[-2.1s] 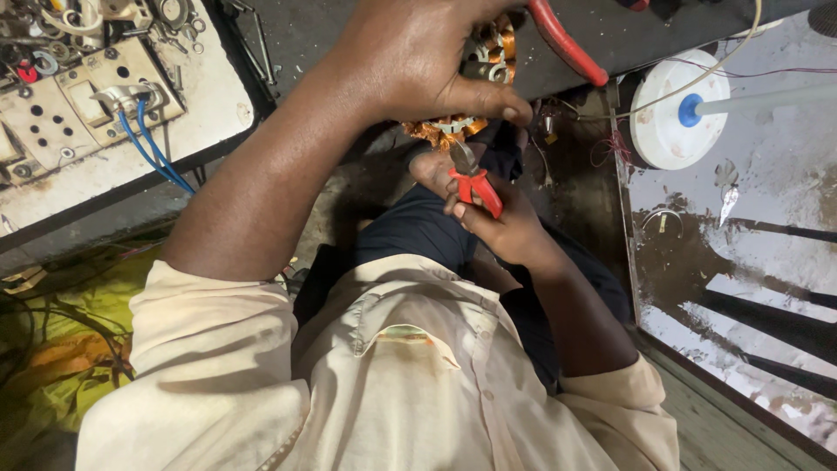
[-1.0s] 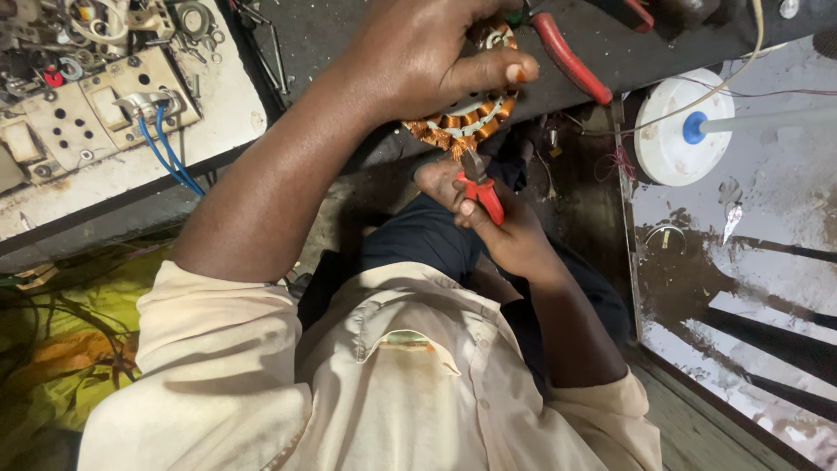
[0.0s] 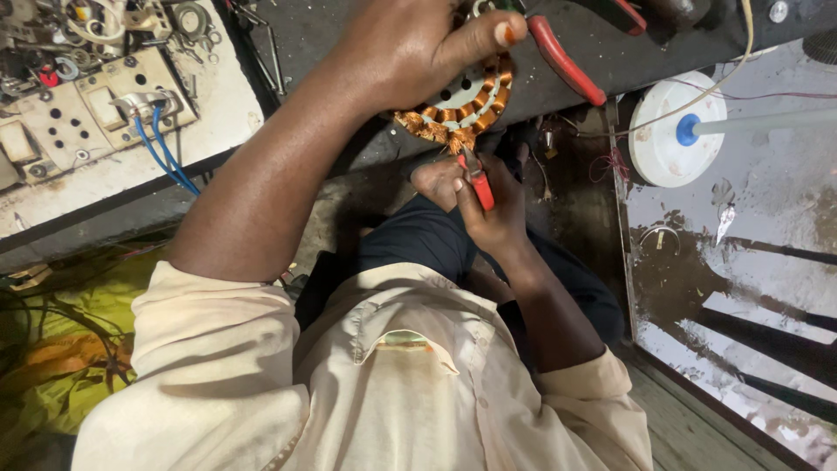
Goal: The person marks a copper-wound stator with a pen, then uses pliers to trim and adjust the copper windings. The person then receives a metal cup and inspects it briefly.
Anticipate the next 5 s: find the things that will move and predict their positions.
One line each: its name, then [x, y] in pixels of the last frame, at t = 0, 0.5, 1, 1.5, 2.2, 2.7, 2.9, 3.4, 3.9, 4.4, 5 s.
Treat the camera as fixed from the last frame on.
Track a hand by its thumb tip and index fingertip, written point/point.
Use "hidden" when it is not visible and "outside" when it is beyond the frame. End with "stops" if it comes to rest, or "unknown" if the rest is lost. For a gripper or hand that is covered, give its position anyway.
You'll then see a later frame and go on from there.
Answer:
copper-wound stator: [452, 89] [450, 98] [450, 104] [481, 86] [480, 96] [476, 96] [473, 98] [472, 95] [470, 96] [473, 97] [464, 98]
red-handled cutting pliers: [477, 181] [476, 197] [467, 201] [507, 222] [484, 209] [492, 212] [494, 213] [496, 206] [491, 203] [491, 205] [466, 205]
left hand: [509, 41]/[485, 13] [504, 27]/[495, 11] [503, 39]/[486, 48] [540, 20]/outside [544, 53]/[523, 2] [534, 63]/[512, 14] [537, 76]/[514, 21] [531, 76]/[524, 6] [530, 90]/[526, 7] [533, 93]/[531, 7] [538, 101]/[529, 13]
right hand: [459, 184]/[467, 164] [451, 217]/[454, 199] [445, 211]/[449, 194] [490, 253]/[496, 237] [480, 243]/[474, 236] [497, 242]/[478, 210] [500, 238]/[482, 203] [500, 233]/[488, 213] [493, 236]/[483, 219] [479, 231]/[476, 221] [445, 231]/[445, 210]

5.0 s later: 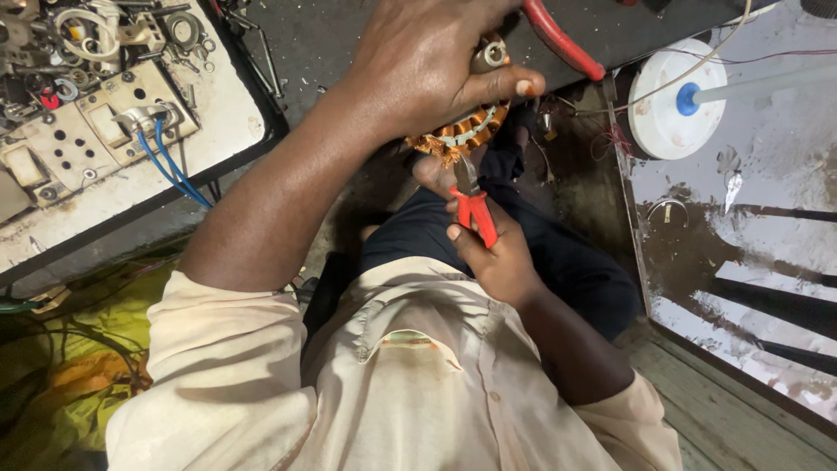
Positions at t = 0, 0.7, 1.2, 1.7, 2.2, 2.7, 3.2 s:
copper-wound stator: [463, 99] [463, 107] [463, 113] [498, 91] [525, 91] [503, 92] [472, 98]
red-handled cutting pliers: [472, 204] [467, 197] [428, 232] [571, 240] [558, 248] [576, 259] [524, 243]
right hand: [453, 232]/[451, 210] [450, 207]/[454, 186] [429, 244]/[431, 209] [543, 256]/[551, 250] [535, 275]/[539, 260] [554, 285]/[557, 263] [515, 276]/[509, 257]

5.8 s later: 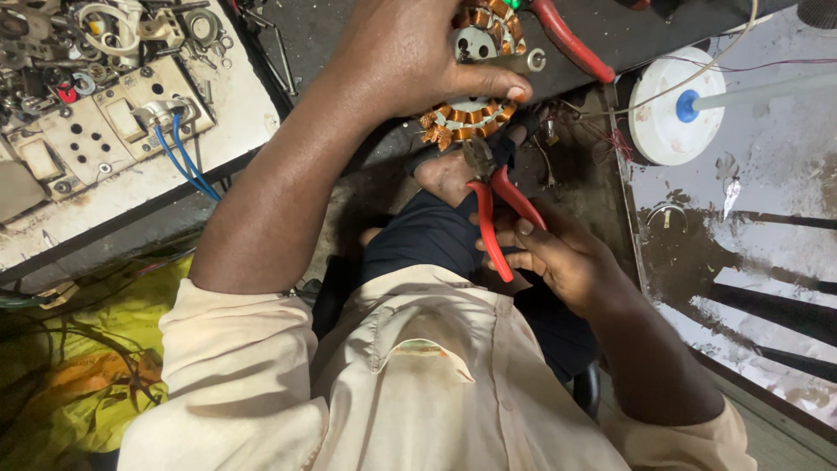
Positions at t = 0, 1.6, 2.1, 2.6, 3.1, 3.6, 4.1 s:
copper-wound stator: [471, 71] hidden hidden [465, 93] [471, 109] [470, 107] [475, 95]
red-handled cutting pliers: [494, 194] [474, 194] [463, 191] [481, 201] [503, 204] [495, 200] [498, 186]
right hand: [524, 223]/[498, 195] [493, 206]/[456, 214] [444, 217]/[443, 200] [462, 225]/[461, 203] [495, 234]/[486, 218] [477, 225]/[474, 203] [476, 182]/[484, 163]

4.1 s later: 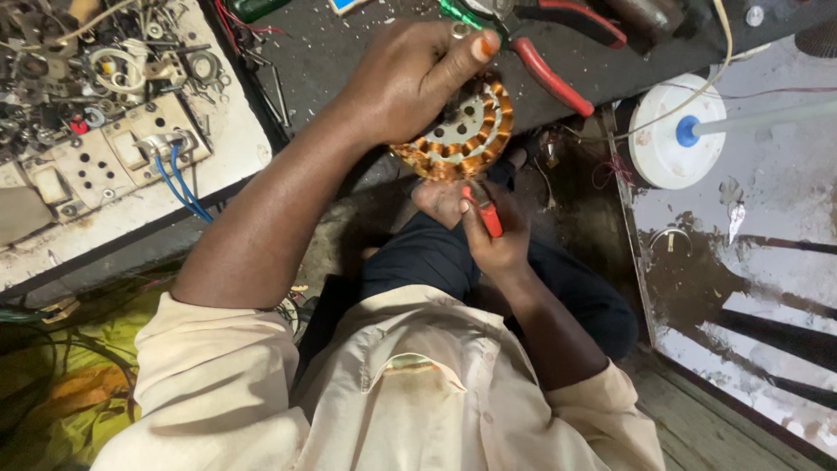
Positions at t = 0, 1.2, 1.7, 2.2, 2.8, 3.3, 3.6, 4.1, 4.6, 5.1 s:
copper-wound stator: [455, 127] [473, 111] [472, 97] [486, 91] [491, 92] [491, 86] [512, 91] [517, 93] [531, 115] [526, 103]
red-handled cutting pliers: [484, 209] [510, 238] [516, 235] [509, 220] [520, 206] [522, 194] [518, 201] [489, 198] [473, 197] [476, 187]
left hand: [486, 55]/[453, 83] [524, 86]/[468, 11] [531, 58]/[463, 18] [543, 93]/outside [544, 95]/[509, 6] [547, 92]/outside [551, 103]/outside [558, 98]/[557, 1] [591, 95]/[576, 21] [578, 57]/[556, 4]
right hand: [463, 205]/[471, 188] [497, 277]/[495, 257] [507, 277]/[504, 262] [517, 273]/[514, 262] [531, 250]/[525, 245] [539, 231]/[530, 227] [522, 218]/[505, 209] [477, 234]/[466, 219] [456, 215]/[467, 190] [460, 198]/[474, 179]

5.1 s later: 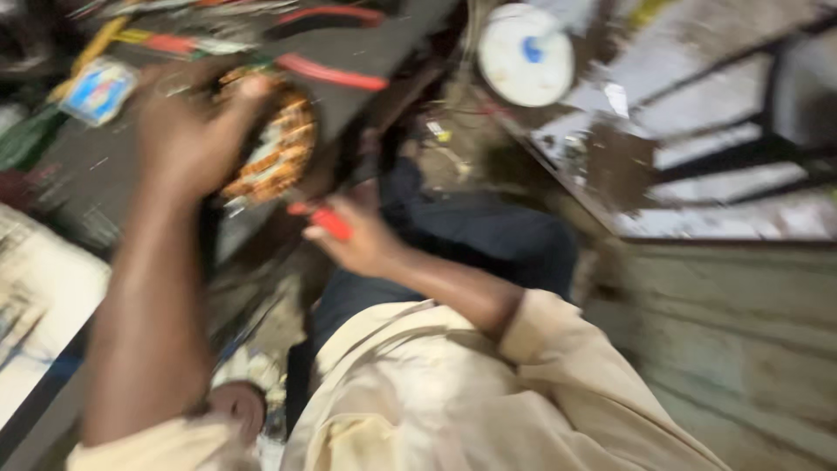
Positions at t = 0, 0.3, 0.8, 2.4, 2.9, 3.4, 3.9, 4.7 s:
copper-wound stator: [265, 139] [273, 148] [267, 151] [277, 162] [261, 152] [336, 181] [364, 150] outside
red-handled cutting pliers: [320, 217] [361, 238] [356, 227] [351, 239] [330, 217] [393, 258] [443, 248] outside
left hand: [267, 86]/[231, 59] [294, 117]/[239, 75] [295, 126]/[245, 82] [307, 140]/[264, 94] [282, 118]/[229, 77] [328, 92]/[339, 100] [362, 94]/[331, 65] outside
right hand: [312, 234]/[316, 212] [364, 259]/[352, 247] [370, 258]/[360, 241] [336, 250]/[330, 233] [321, 231]/[322, 210] [395, 256]/[398, 225] [416, 277]/[421, 241] outside

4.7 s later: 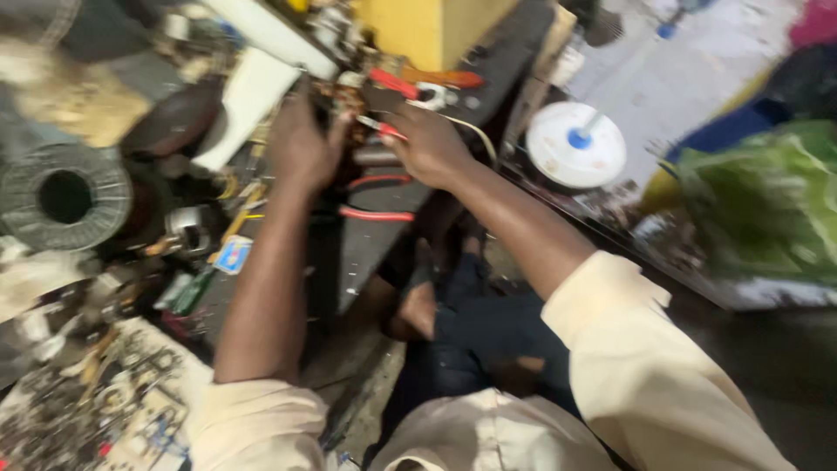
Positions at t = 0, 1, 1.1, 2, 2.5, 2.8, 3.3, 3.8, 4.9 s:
copper-wound stator: [337, 113] [327, 136] [327, 136] [327, 136] [327, 136] [327, 136] [327, 136] [327, 136] hidden
red-handled cutting pliers: [385, 128] [451, 150] stops
metal cup with white handle: hidden [699, 158] [689, 162] [606, 275] [582, 282] [583, 282] [552, 265] [531, 258] [544, 273]
left hand: [346, 115]/[297, 76] [589, 267]/[592, 249] [618, 245]/[619, 229] [558, 226]/[599, 239] [529, 248]/[565, 253] [528, 243]/[560, 250] [502, 235]/[534, 237] [489, 236]/[520, 235] [488, 249]/[516, 243]
right hand: [386, 144]/[387, 121] [689, 176]/[726, 148] [673, 184]/[696, 167] [604, 312]/[602, 298] [586, 320]/[581, 308] [582, 317]/[579, 306] [559, 306]/[561, 284] [653, 283]/[579, 257] [698, 310]/[596, 280]

